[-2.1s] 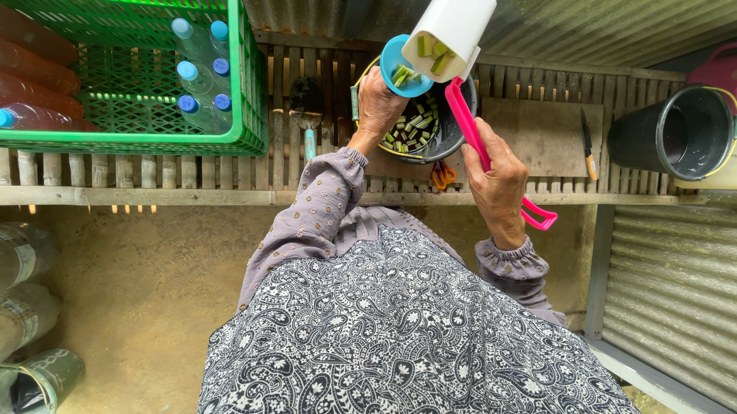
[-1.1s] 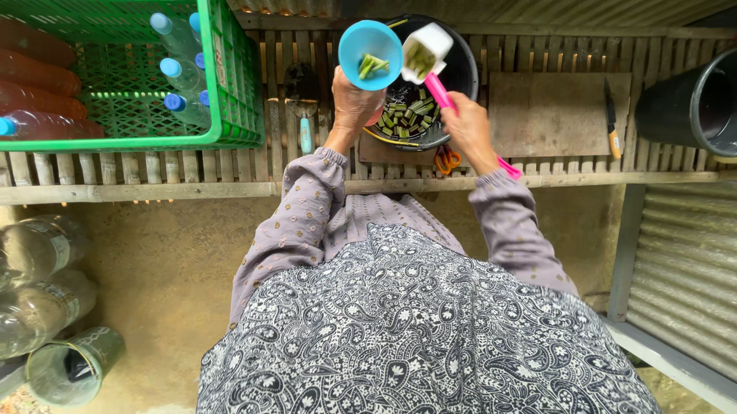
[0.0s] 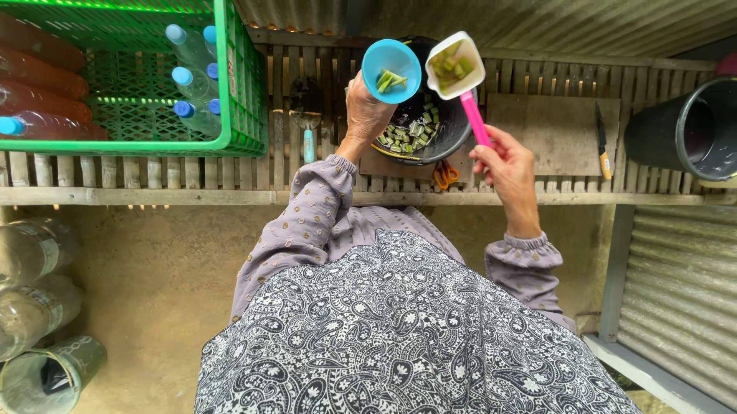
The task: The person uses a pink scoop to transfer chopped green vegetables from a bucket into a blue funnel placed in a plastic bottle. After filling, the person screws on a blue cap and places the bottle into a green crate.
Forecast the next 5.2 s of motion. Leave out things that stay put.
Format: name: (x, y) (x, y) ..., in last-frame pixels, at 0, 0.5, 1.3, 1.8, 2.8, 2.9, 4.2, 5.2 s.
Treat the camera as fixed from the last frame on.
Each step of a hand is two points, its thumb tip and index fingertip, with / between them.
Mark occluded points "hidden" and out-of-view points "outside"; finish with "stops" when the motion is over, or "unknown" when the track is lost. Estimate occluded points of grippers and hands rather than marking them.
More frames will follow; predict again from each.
white scoop with pink handle: (465, 92) (462, 85) (451, 88) (452, 87) (453, 89) (452, 89) (459, 89) (450, 83)
blue funnel: (391, 71) (404, 74) stops
left hand: (405, 88)/(393, 76) (412, 92)/(405, 86) stops
right hand: (478, 148)/(481, 126) (476, 153)/(483, 122) (466, 153)/(478, 122) (467, 154)/(480, 122) (467, 155)/(481, 125) (465, 155)/(479, 125) (472, 152)/(486, 123) (463, 147)/(478, 116)

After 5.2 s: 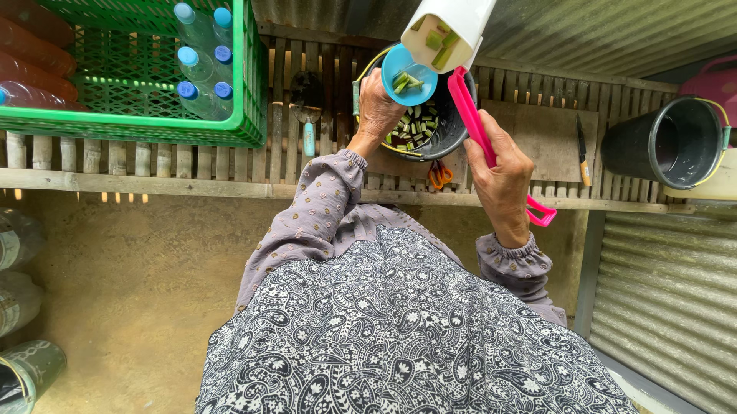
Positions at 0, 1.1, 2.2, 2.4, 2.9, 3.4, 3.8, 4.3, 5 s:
white scoop with pink handle: (457, 76) (455, 80) (407, 112) (430, 103) (460, 64) (436, 64) stops
blue funnel: (409, 75) (405, 72) (370, 69) (373, 65) (378, 62) stops
left hand: (419, 91)/(408, 83) (417, 89)/(407, 82) (387, 86)/(372, 76) (390, 85)/(378, 76) (395, 77)/(384, 70) (397, 78)/(388, 70) stops
right hand: (467, 139)/(483, 110) (467, 145)/(481, 114) (417, 126)/(416, 121) (448, 130)/(446, 118) (488, 131)/(489, 102) (463, 128)/(468, 93) stops

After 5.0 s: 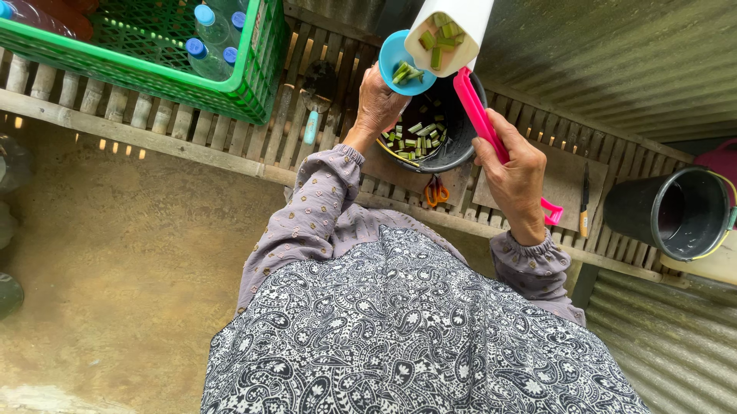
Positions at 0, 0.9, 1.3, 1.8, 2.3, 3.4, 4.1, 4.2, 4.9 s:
white scoop with pink handle: (463, 74) (465, 76) (463, 78) (457, 80) (461, 78) (459, 83) (468, 82) (475, 81) (416, 120)
blue funnel: (408, 63) (405, 64) (406, 65) (407, 66) (406, 65) (406, 67) (405, 65) (404, 64) (393, 75)
left hand: (420, 83)/(413, 76) (417, 83)/(409, 77) (418, 84)/(411, 78) (419, 86)/(412, 80) (419, 84)/(410, 78) (418, 85)/(410, 80) (417, 84)/(410, 80) (415, 85)/(410, 79) (405, 93)/(393, 81)
right hand: (475, 140)/(489, 109) (478, 142)/(491, 112) (475, 142)/(490, 112) (472, 144)/(487, 114) (474, 144)/(488, 113) (476, 145)/(488, 117) (480, 148)/(491, 119) (486, 148)/(495, 120) (421, 137)/(424, 136)

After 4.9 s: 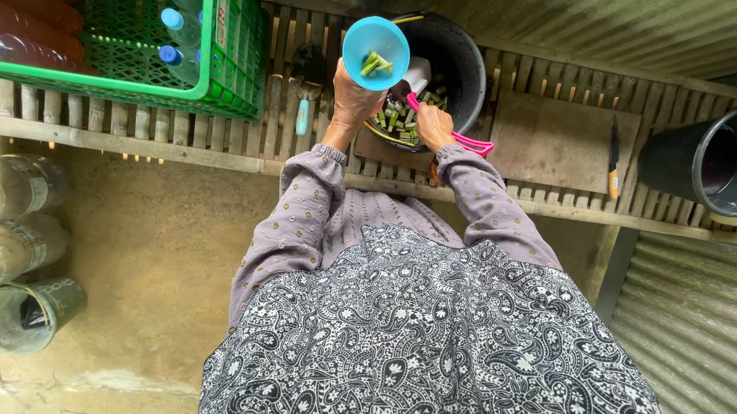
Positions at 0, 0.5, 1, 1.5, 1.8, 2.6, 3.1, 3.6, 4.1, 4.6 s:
white scoop with pink handle: (412, 95) (447, 86) (465, 66) (449, 65) (446, 65) (447, 69) stops
blue funnel: (375, 53) (385, 48) (391, 48) stops
left hand: (391, 71)/(377, 59) (401, 70)/(388, 57) (405, 68)/(394, 58) (406, 70)/(397, 62) stops
right hand: (420, 113)/(423, 112) (464, 127)/(465, 111) (484, 144)/(490, 110) (467, 138)/(477, 102) (466, 137)/(479, 100) (466, 139)/(478, 104) stops

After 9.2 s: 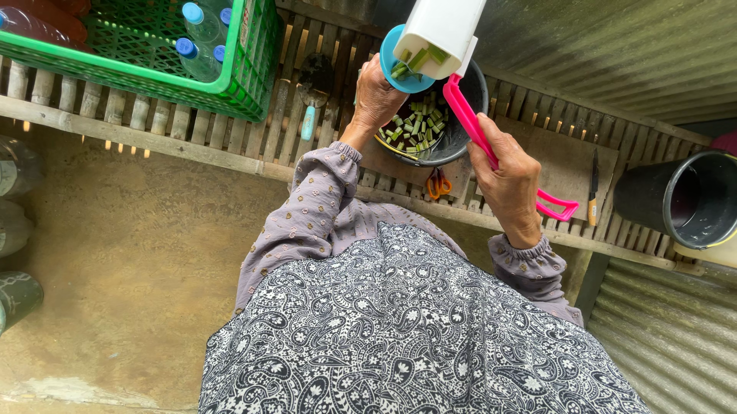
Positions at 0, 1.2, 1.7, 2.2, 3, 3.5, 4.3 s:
white scoop with pink handle: (453, 82) (451, 82) (450, 82) (466, 75) (420, 111) (447, 105) (467, 74)
blue funnel: (407, 61) (406, 62) (406, 62) (408, 58) (382, 67) (395, 64) (409, 59)
left hand: (419, 78)/(411, 73) (420, 78)/(410, 76) (419, 78)/(410, 74) (419, 78)/(411, 73) (402, 84)/(394, 82) (411, 83)/(392, 67) (419, 78)/(411, 68)
right hand: (469, 143)/(482, 114) (469, 144)/(481, 114) (470, 144)/(480, 114) (479, 140)/(489, 109) (428, 129)/(431, 129) (456, 136)/(457, 124) (483, 144)/(495, 110)

